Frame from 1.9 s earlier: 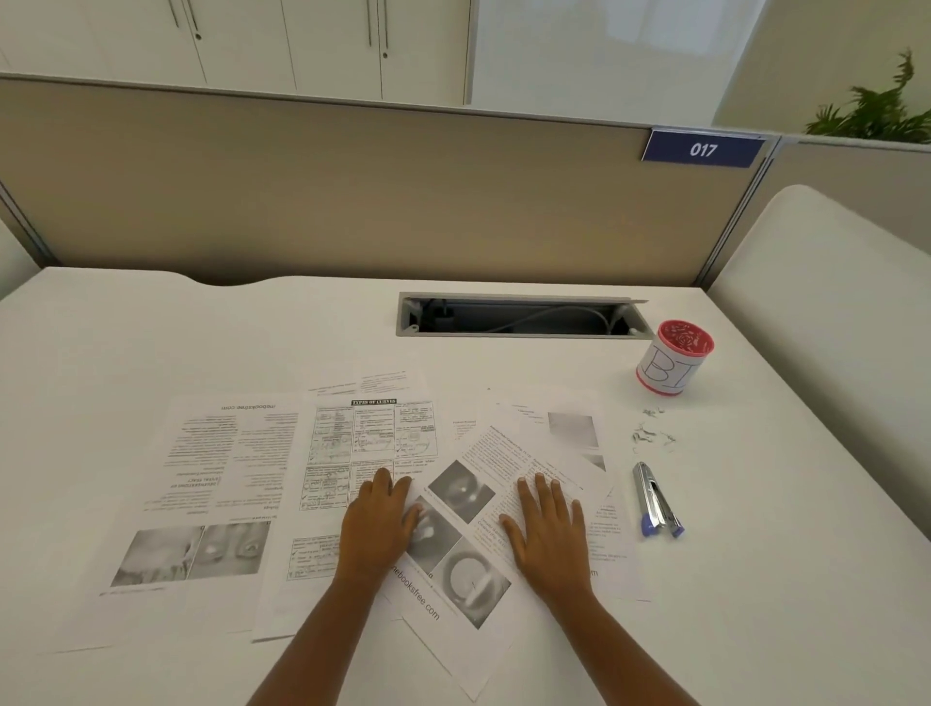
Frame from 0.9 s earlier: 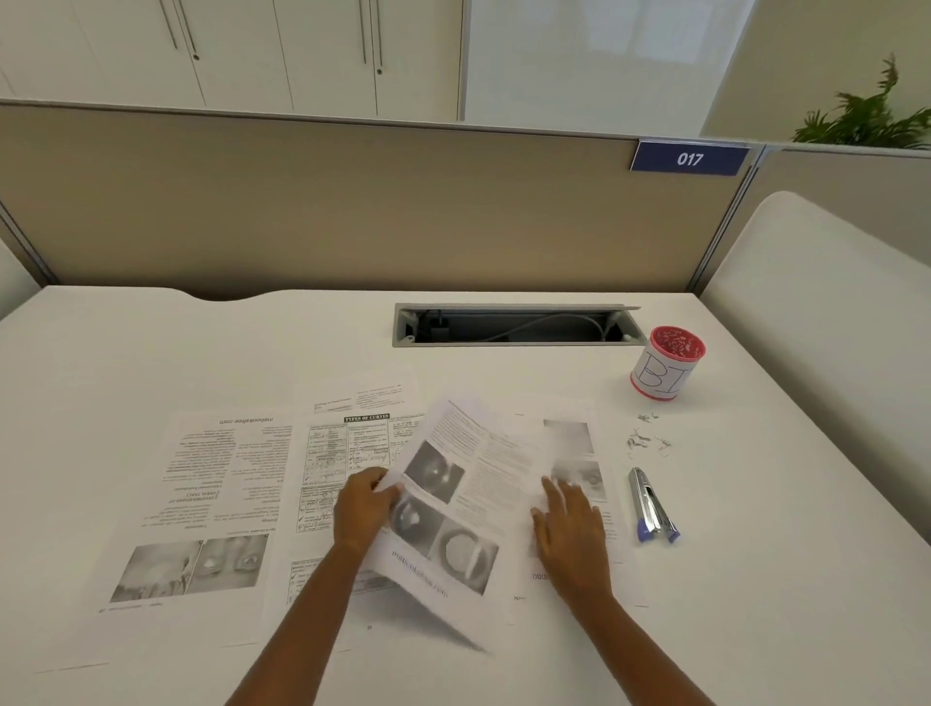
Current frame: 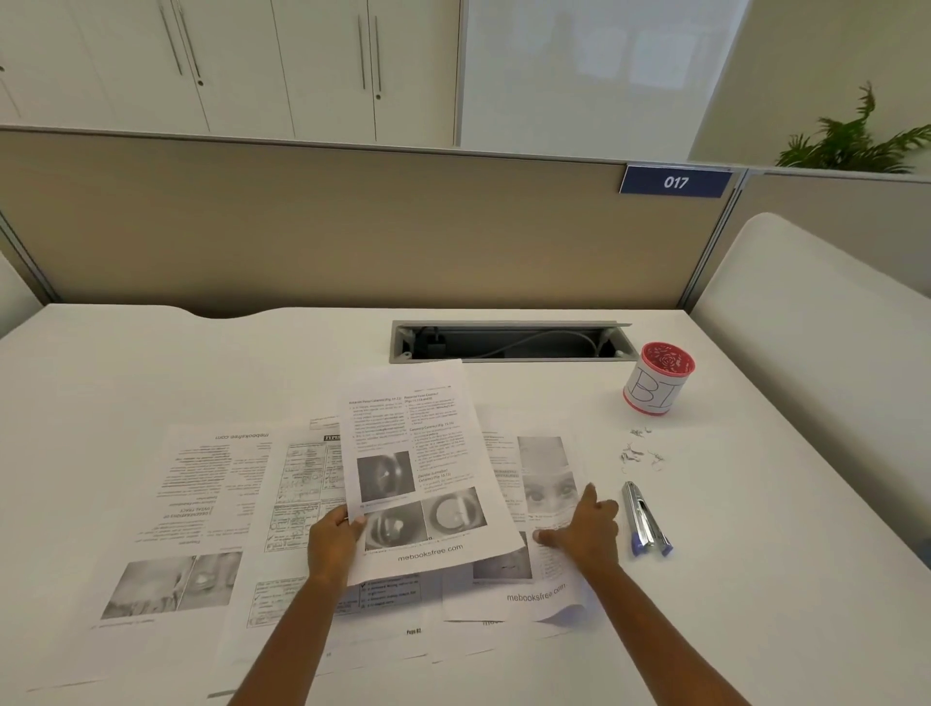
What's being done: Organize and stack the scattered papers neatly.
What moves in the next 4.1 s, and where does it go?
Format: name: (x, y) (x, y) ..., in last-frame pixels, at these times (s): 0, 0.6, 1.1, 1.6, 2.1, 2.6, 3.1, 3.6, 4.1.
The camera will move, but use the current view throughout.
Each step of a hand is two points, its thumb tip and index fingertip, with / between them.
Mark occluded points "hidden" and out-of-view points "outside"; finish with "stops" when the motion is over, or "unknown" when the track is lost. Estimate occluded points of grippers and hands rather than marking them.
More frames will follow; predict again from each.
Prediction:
sheet with three eye photos: (422, 469) (447, 468) (379, 421) (395, 447) (422, 483) hidden hidden hidden hidden
sheet with grey photos: (527, 509) (529, 445) hidden hidden hidden hidden hidden hidden hidden
papers headed 27 Surgical Instruments: hidden (511, 572) (511, 572) (513, 538) (492, 412) (453, 444) (465, 468) (431, 496) (456, 448)
left hand: (361, 519)/(361, 508) (389, 503)/(390, 489) (366, 486)/(364, 467) (371, 500)/(366, 482) (403, 507)/(405, 487) (418, 495)/(425, 476) (428, 497)/(431, 475) (398, 493)/(414, 496) (430, 447)/(418, 413)
right hand: (530, 534)/(591, 490) (547, 473)/(538, 464) (527, 501)/(555, 526) (524, 547)/(562, 520) (486, 466)/(477, 446) (438, 508)/(442, 505) (420, 491)/(430, 489) (515, 459)/(546, 449) (536, 440)/(541, 427)

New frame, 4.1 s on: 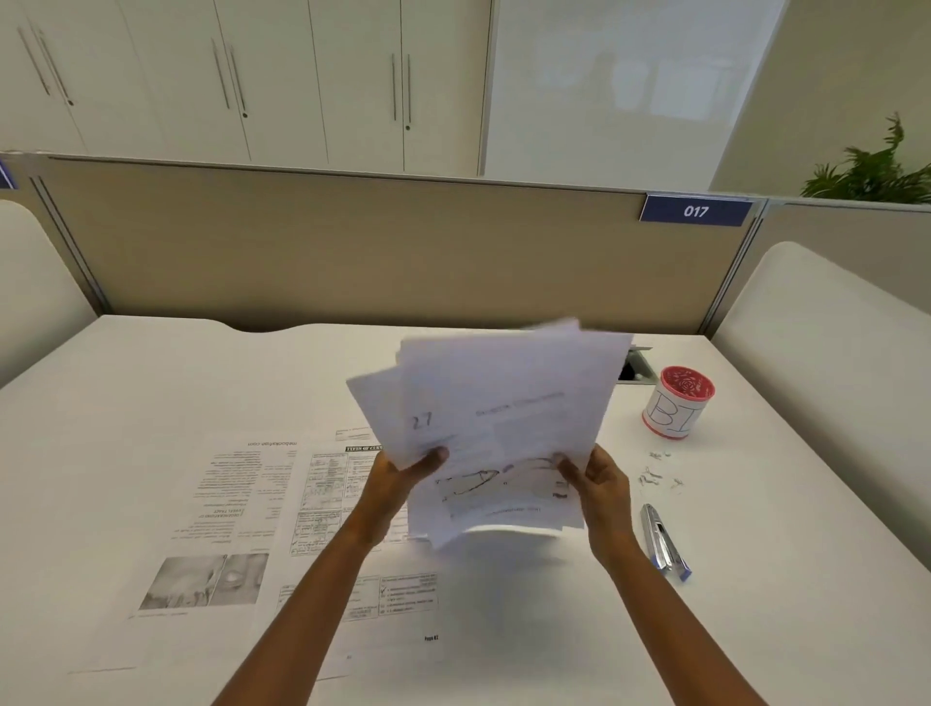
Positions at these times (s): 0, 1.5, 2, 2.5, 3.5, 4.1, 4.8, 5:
papers headed 27 Surgical Instruments: (495, 437) (500, 519) (473, 534) (472, 543) (477, 548) (491, 431) (551, 420) (551, 452)
sheet with printed tables: (342, 531) (393, 536) (388, 517) (387, 506) (383, 535) hidden hidden hidden
sheet with text and two photos: (218, 539) (304, 523) hidden hidden hidden hidden hidden hidden
left hand: (454, 457)/(442, 426) (347, 521)/(288, 516) (382, 533)/(342, 533) (392, 534)/(362, 533) (401, 488)/(401, 497) (443, 422)/(441, 402) (424, 513)/(409, 505) (402, 516)/(391, 515)
right hand: (555, 456)/(560, 443) (548, 528)/(542, 517) (515, 551)/(506, 531) (513, 557)/(507, 538) (533, 539)/(525, 534) (538, 459)/(544, 445) (584, 455)/(586, 450) (585, 474)/(589, 467)

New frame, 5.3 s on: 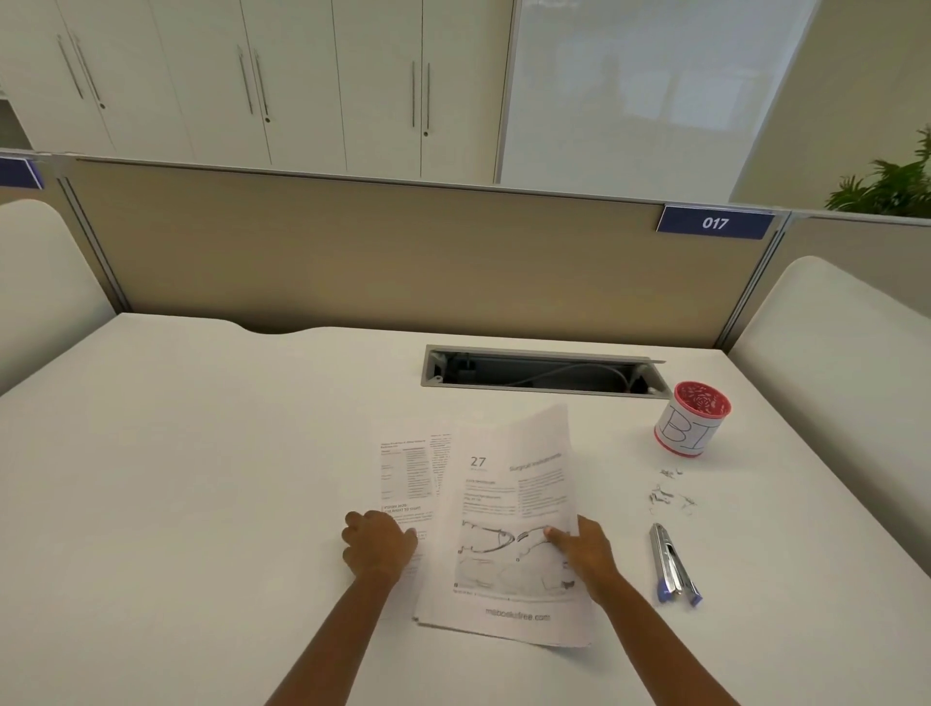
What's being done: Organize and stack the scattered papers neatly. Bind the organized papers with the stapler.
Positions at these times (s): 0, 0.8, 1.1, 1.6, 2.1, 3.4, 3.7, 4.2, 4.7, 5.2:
silver and blue stapler: (672, 566) (672, 566) (672, 566) (672, 566) (672, 566) (672, 566) (672, 566) (660, 573) (547, 405) (502, 312)
papers headed 27 Surgical Instruments: (509, 528) (485, 534) (476, 462) (477, 494) (483, 449) (494, 448) (491, 446) (467, 464) (476, 474) (488, 471)
left hand: (411, 526)/(371, 522) (428, 523)/(430, 518) (428, 468)/(414, 458) (438, 470)/(437, 458) (427, 440)/(435, 428) (464, 447)/(453, 424) (457, 434)/(445, 424) (429, 426)/(432, 425) (444, 440)/(449, 436) (452, 445)/(458, 432)
right hand: (547, 529)/(552, 523) (517, 538)/(521, 521) (523, 481)/(530, 467) (521, 484)/(536, 458) (543, 486)/(555, 476) (542, 461)/(551, 437) (555, 496)/(547, 477) (656, 579)/(669, 572) (561, 392)/(541, 386) (491, 327)/(495, 293)

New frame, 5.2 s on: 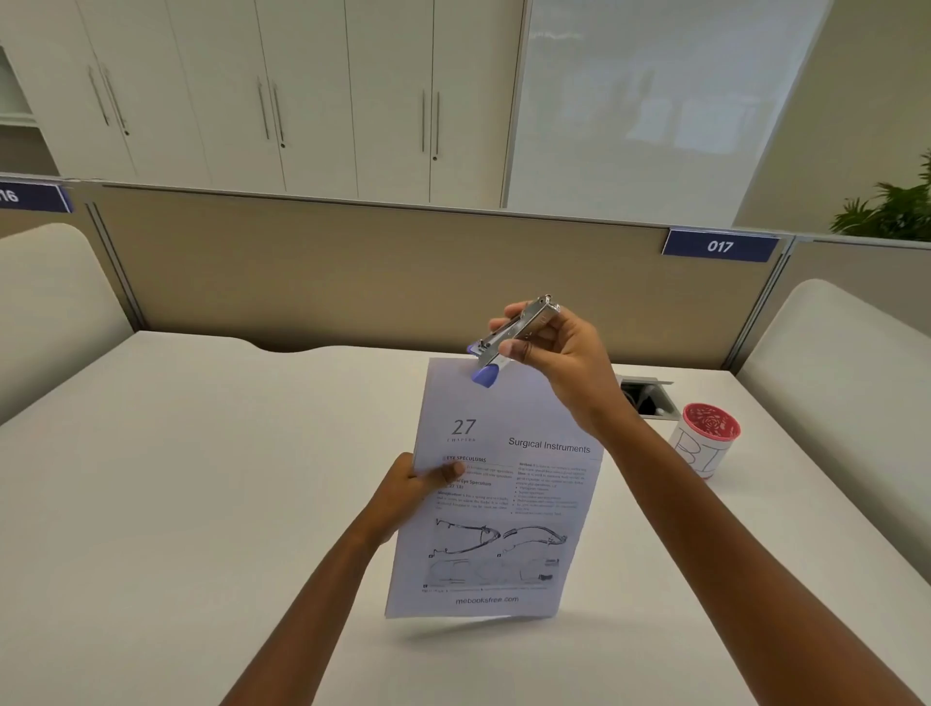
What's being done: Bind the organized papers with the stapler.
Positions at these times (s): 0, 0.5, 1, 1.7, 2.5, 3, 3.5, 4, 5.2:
silver and blue stapler: (512, 336) (493, 350) (491, 351) (522, 360) (562, 404) (601, 532) (630, 590) (654, 623) (654, 623)
papers headed 27 Surgical Instruments: (498, 492) (504, 499) (506, 496) (492, 517) (477, 497) (465, 507) (479, 502) (488, 497) (500, 481)
left hand: (462, 465)/(467, 452) (477, 464)/(478, 453) (474, 462)/(481, 447) (472, 463)/(475, 452) (448, 462)/(454, 460) (436, 466)/(442, 466) (448, 468)/(455, 467) (458, 466)/(459, 455) (432, 355)/(447, 361)
right hand: (501, 349)/(505, 317) (475, 367)/(479, 334) (479, 358)/(483, 338) (513, 348)/(509, 319) (566, 367)/(551, 363) (594, 501)/(589, 510) (624, 559)/(631, 572) (604, 459)/(569, 463) (569, 430)/(565, 420)

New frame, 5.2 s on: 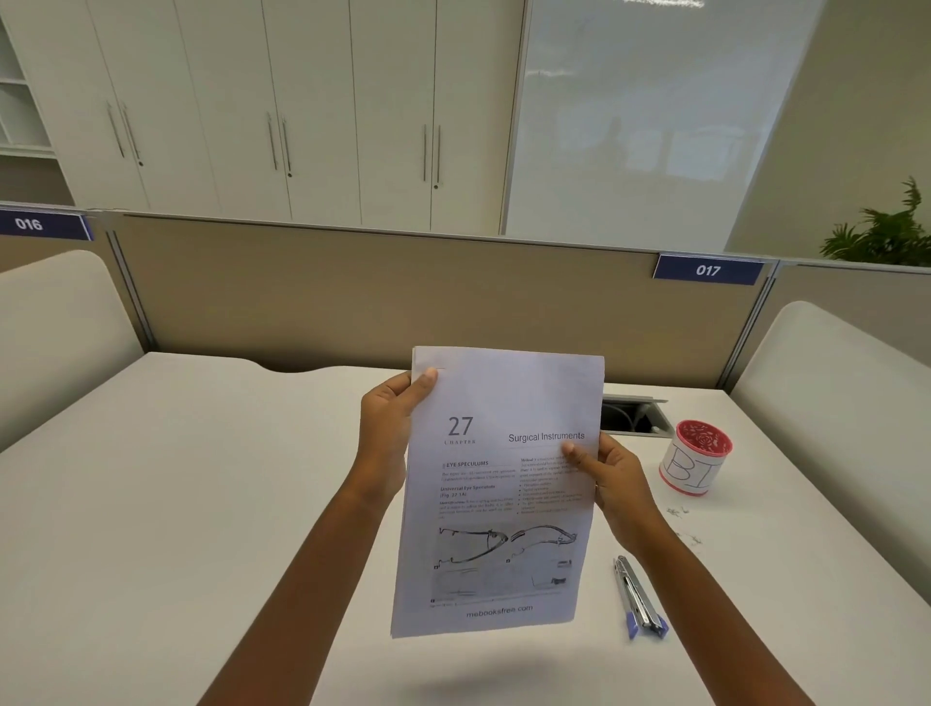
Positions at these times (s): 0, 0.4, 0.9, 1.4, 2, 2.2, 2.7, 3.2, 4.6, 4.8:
papers headed 27 Surgical Instruments: (499, 491) (475, 484) (489, 484) (502, 510) (503, 497) (492, 508) (494, 510) (503, 477) (489, 474) (487, 459)
left hand: (435, 372)/(448, 377) (458, 378)/(471, 398) (474, 372)/(511, 371) (482, 380)/(508, 378) (480, 375)/(505, 379) (479, 386)/(501, 391) (479, 385)/(497, 391) (455, 378)/(471, 388) (431, 379)/(444, 383) (412, 384)/(426, 384)
right hand: (564, 443)/(560, 434) (555, 418)/(566, 371) (521, 393)/(496, 399) (533, 395)/(513, 393) (494, 404)/(496, 362) (508, 385)/(499, 371) (495, 389)/(501, 391) (534, 396)/(528, 401) (554, 456)/(550, 438) (553, 448)/(550, 435)

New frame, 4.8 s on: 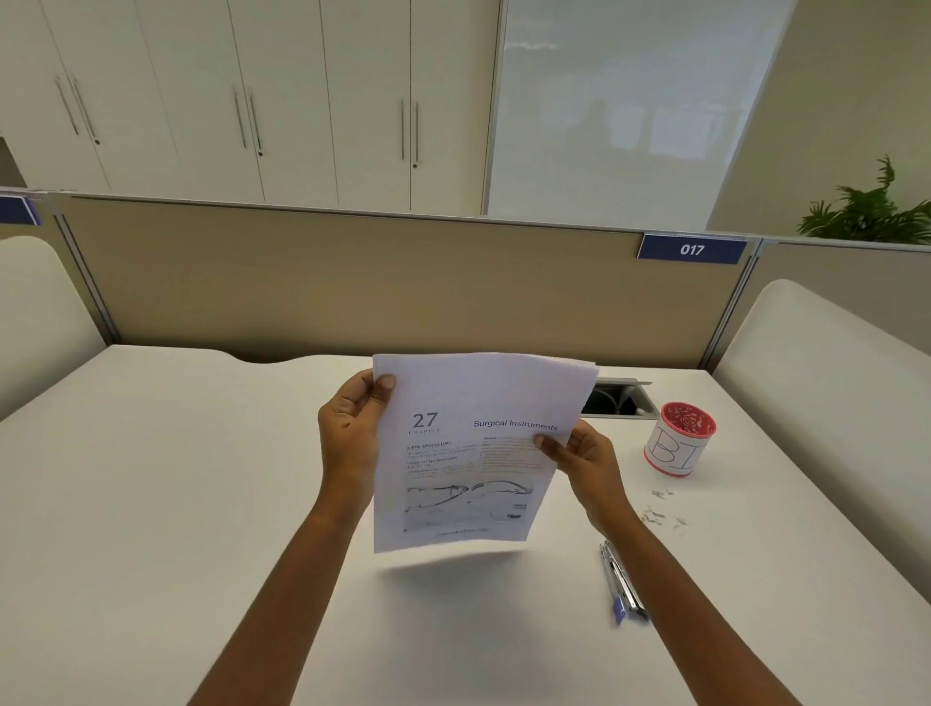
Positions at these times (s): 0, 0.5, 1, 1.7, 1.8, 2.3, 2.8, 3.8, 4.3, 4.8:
silver and blue stapler: (621, 585) (621, 585) (621, 585) (619, 582) (623, 587) (602, 493) (554, 428) (518, 343) (492, 351) (490, 350)
papers headed 27 Surgical Instruments: (470, 451) (473, 483) (473, 479) (468, 483) (471, 484) (459, 495) (465, 486) (481, 480) (483, 492) (486, 492)
left hand: (388, 375)/(402, 376) (384, 388)/(395, 380) (434, 475)/(432, 446) (431, 465)/(430, 449) (431, 464)/(431, 445) (421, 456)/(427, 452) (433, 453)/(437, 451) (455, 440)/(460, 429) (462, 444)/(467, 432) (463, 446)/(469, 433)
right hand: (538, 437)/(535, 424) (538, 444)/(535, 432) (535, 448)/(537, 435) (619, 592)/(635, 576) (618, 602)/(633, 594) (594, 469)/(575, 475) (552, 425)/(542, 421) (505, 372)/(507, 333) (478, 375)/(476, 337) (480, 370)/(475, 334)

